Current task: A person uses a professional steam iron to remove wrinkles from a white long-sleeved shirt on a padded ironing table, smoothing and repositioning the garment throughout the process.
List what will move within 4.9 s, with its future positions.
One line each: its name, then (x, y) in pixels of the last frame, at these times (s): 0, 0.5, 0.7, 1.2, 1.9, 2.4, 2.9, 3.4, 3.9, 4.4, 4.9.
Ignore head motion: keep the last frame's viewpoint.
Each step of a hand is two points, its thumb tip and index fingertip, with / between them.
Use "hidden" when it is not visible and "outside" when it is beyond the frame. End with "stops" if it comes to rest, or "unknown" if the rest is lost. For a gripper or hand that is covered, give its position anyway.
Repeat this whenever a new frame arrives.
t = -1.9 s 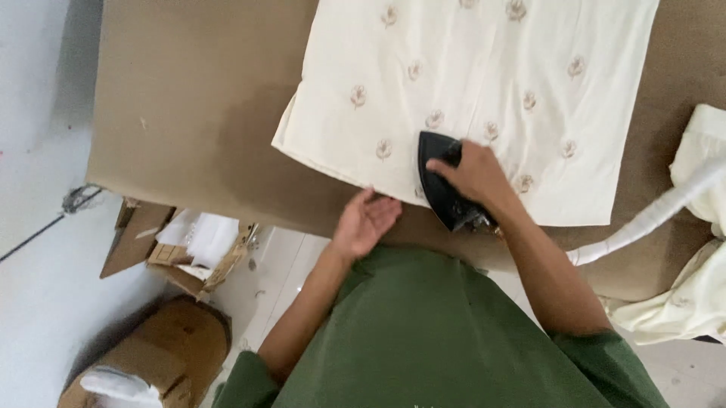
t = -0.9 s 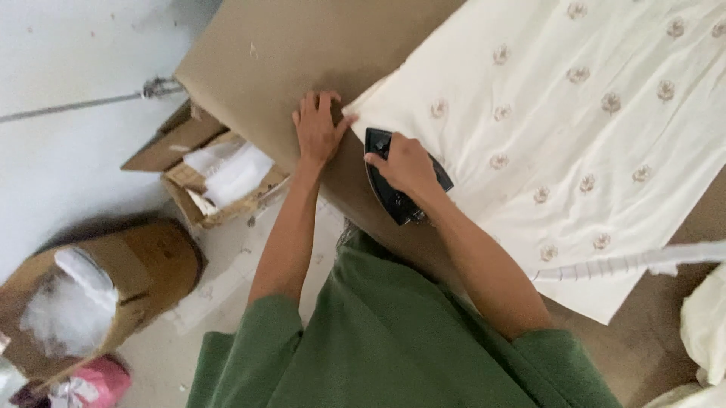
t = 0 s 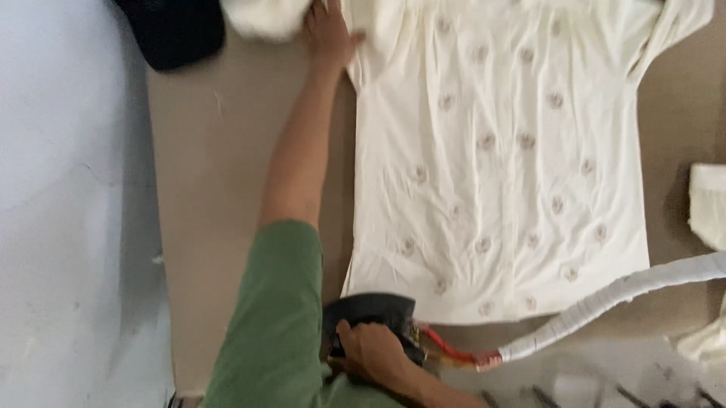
black steam iron: (372, 326) (410, 185) (384, 167) (358, 295) (462, 206) (422, 240) (396, 313) (553, 199) (550, 282) (621, 245) (682, 241)
cream embroidered long-sleeved shirt: (501, 130) (501, 130) (501, 130) (501, 130) (501, 130) (501, 130) (501, 130) (501, 130) (501, 130) (501, 130) (450, 154)
left hand: (367, 37)/outside (367, 275)/(348, 249) (359, 318)/(357, 328) (306, 230)/(304, 232) (362, 213)/(355, 212) (358, 312)/(351, 311) (357, 308)/(346, 301) (583, 326)/(588, 297) (586, 320)/(583, 313) (507, 333)/(499, 325) (356, 284)/(327, 291)
right hand: (333, 364)/(348, 344) (375, 180)/(396, 185) (341, 166)/(367, 168) (344, 337)/(365, 317) (478, 174)/(484, 194) (400, 246)/(423, 244) (406, 358)/(415, 332) (581, 192)/(594, 196) (590, 298)/(587, 285) (682, 248)/(693, 260) (709, 248)/outside

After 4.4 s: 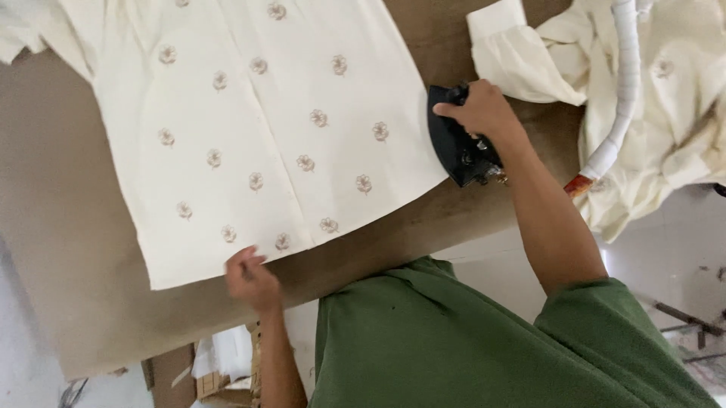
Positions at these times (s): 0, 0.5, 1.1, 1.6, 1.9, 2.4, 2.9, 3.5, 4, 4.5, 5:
black steam iron: (461, 134) (523, 106) (561, 85) (561, 85) (561, 85) (561, 85) (561, 85) (561, 85) (561, 85) (561, 85) (596, 19)
cream embroidered long-sleeved shirt: (255, 91) (265, 104) (293, 184) (276, 255) (289, 245) outside outside outside outside outside outside
left hand: (246, 253)/(253, 249) (136, 246)/(114, 259) (177, 353)/(180, 364) (165, 237)/(143, 221) (205, 217)/(194, 204) (537, 358)/(543, 362) outside outside outside (456, 312)/(456, 296) (719, 5)/outside
right hand: (436, 112)/(460, 122) (472, 102)/(490, 88) (451, 265)/(467, 259) (345, 187)/(341, 161) (418, 264)/(432, 253) outside outside outside outside outside (545, 298)/(544, 305)

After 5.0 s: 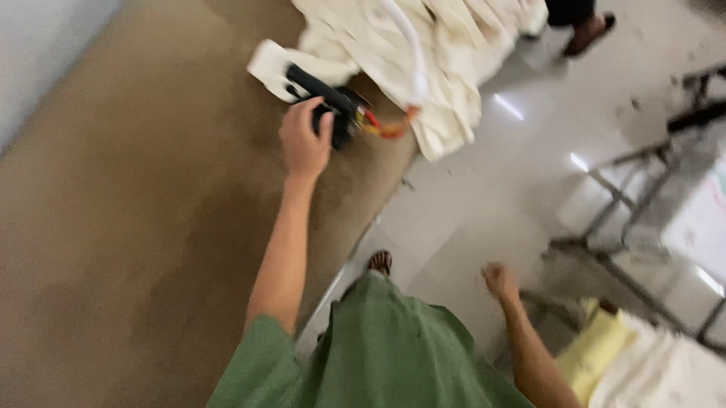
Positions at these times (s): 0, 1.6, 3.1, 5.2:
black steam iron: (326, 110) (200, 252) stops
cream embroidered long-sleeved shirt: hidden (346, 226) (269, 349) outside
left hand: (333, 116)/(324, 104) (262, 312)/(265, 311) (250, 329)/(249, 327) outside
right hand: (477, 270)/(484, 272) (345, 270)/(336, 274) (284, 285)/(281, 276) (365, 251)/(349, 232)

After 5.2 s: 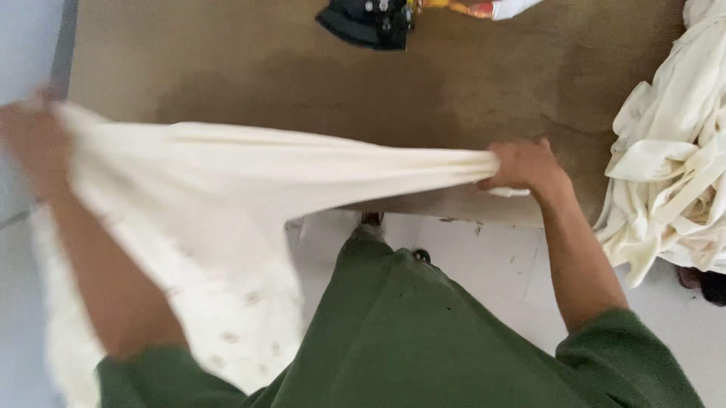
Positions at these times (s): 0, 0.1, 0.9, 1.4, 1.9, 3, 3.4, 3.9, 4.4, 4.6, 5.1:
black steam iron: (368, 20) (368, 20) (368, 20) (368, 20) (368, 20) (368, 20) (424, 19) (531, 110) (337, 159) (351, 122) (384, 105)
cream embroidered long-sleeved shirt: (198, 215) (238, 182) (255, 145) (257, 149) (255, 142) (247, 140) (247, 140) (247, 140) (247, 140) (247, 140) (246, 148)
left hand: (47, 91)/(16, 101) (123, 62)/(106, 83) (185, 66)/(175, 89) (208, 69)/(196, 92) (214, 71)/(196, 77) (345, 116)/(342, 94) (335, 141)/(334, 122) (315, 152)/(329, 137) (268, 96)/(265, 80) (211, 68)/(199, 59) (209, 66)/(205, 91)
right hand: (480, 189)/(488, 166) (480, 171)/(490, 141) (546, 93)/(545, 97) (534, 99)/(538, 118) (535, 84)/(537, 104) outside outside (508, 76)/(541, 91) (293, 147)/(320, 135) (301, 99)/(331, 93) (323, 80)/(359, 77)

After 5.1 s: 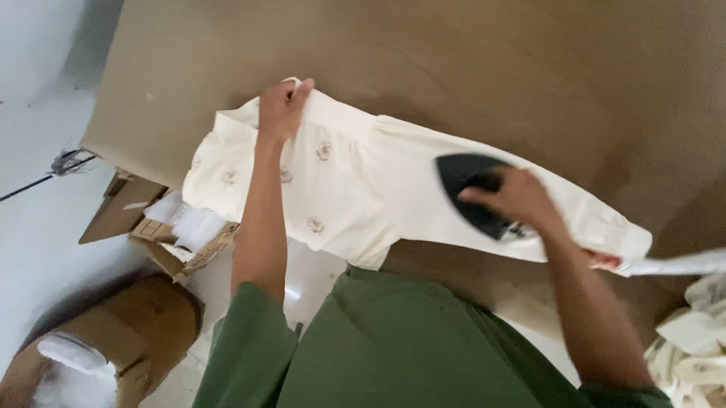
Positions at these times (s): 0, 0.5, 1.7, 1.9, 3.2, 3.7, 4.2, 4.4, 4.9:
black steam iron: (482, 195) (375, 144) (656, 202) (650, 156) (637, 99) stops
cream embroidered long-sleeved shirt: (318, 181) (317, 189) (417, 201) (496, 238) outside (616, 303) (626, 403) (679, 351) (613, 281)
left hand: (309, 84)/(293, 107) (296, 73)/(286, 103) (447, 189)/(433, 163) (608, 255)/(615, 229) (455, 362)/(459, 352) (343, 218)/(320, 192) (388, 279)/(374, 279) (396, 223)/(379, 226) (332, 185)/(306, 177)
right hand: (453, 185)/(485, 183) (335, 152)/(365, 141) (682, 185)/(698, 211) (681, 130)/(708, 151) unknown

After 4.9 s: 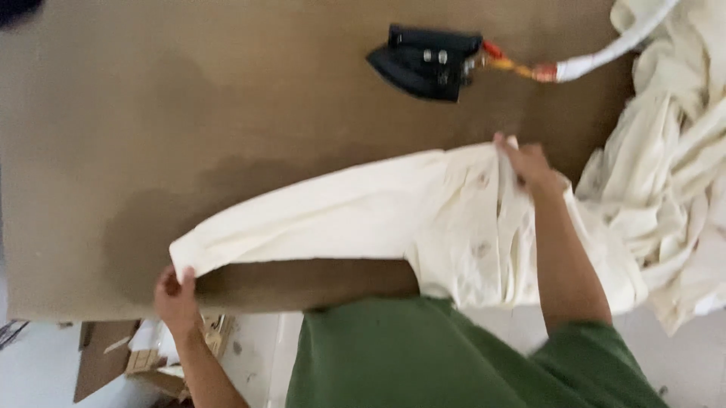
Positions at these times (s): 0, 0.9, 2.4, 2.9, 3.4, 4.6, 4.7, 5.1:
black steam iron: (428, 62) (428, 62) (424, 66) (441, 155) (333, 244) (230, 249) (256, 230) (309, 216)
cream embroidered long-sleeved shirt: (488, 227) (476, 229) (464, 216) (473, 246) (455, 220) (492, 226) stops
left hand: (192, 262)/(173, 265) (166, 233)/(166, 248) (178, 231)/(175, 234) (187, 240)/(184, 234) (173, 267)/(167, 235) (141, 245)/(152, 232) (172, 241)/(173, 226) (199, 230)/(191, 215)
right hand: (503, 133)/(510, 156) (485, 139)/(487, 139) (406, 46)/(420, 16) (408, 149)/(433, 127) (290, 272)/(317, 243) (169, 269)/(203, 249) (185, 243)/(234, 230) (255, 223)/(296, 212)

